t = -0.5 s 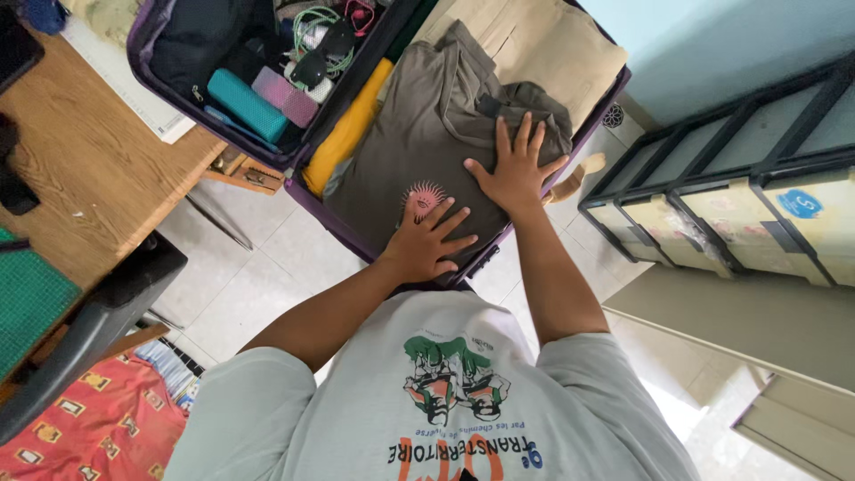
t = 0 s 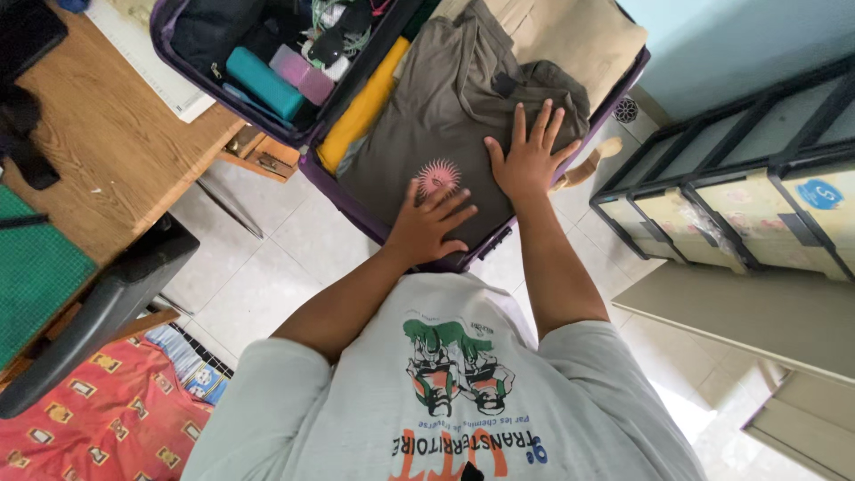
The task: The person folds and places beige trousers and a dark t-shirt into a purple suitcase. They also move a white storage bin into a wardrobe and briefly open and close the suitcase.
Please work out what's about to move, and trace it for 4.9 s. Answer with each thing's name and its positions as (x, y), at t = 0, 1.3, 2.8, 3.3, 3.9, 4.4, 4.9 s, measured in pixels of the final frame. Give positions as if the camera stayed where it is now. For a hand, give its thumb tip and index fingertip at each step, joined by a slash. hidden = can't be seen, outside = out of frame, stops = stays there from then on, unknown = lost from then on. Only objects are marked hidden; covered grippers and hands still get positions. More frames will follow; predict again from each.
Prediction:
left hand: (463, 250)/(469, 211) (448, 302)/(446, 273) outside outside outside (588, 473)/(552, 443) (373, 254)/(365, 246)
right hand: (486, 141)/(519, 105) (447, 322)/(453, 294) outside outside outside (787, 389)/(815, 367) (566, 60)/(558, 26)

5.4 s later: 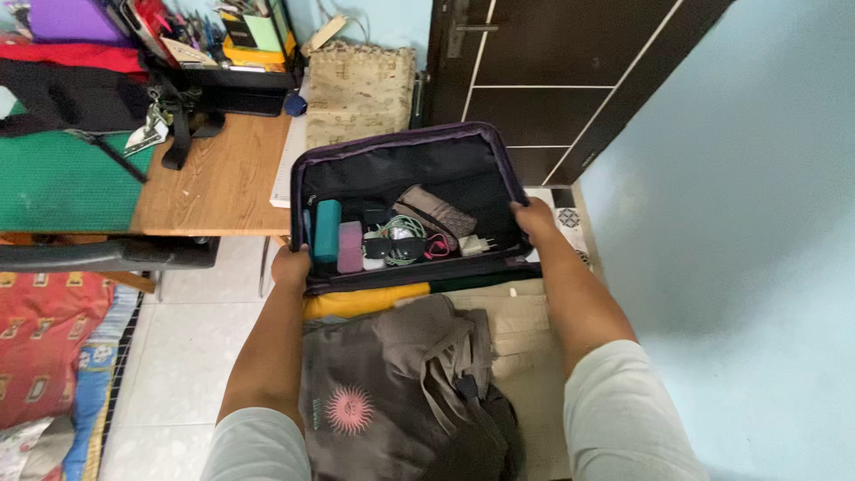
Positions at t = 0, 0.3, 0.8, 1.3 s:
purple suitcase: (417, 281) (415, 275) (454, 314) (446, 301)
left hand: (309, 240)/(296, 240) (279, 235)/(290, 227) (235, 279)/(295, 294) (345, 365)/(328, 334)
right hand: (510, 192)/(522, 191) (535, 191)/(531, 179) (603, 247)/(565, 252) (522, 322)/(547, 292)

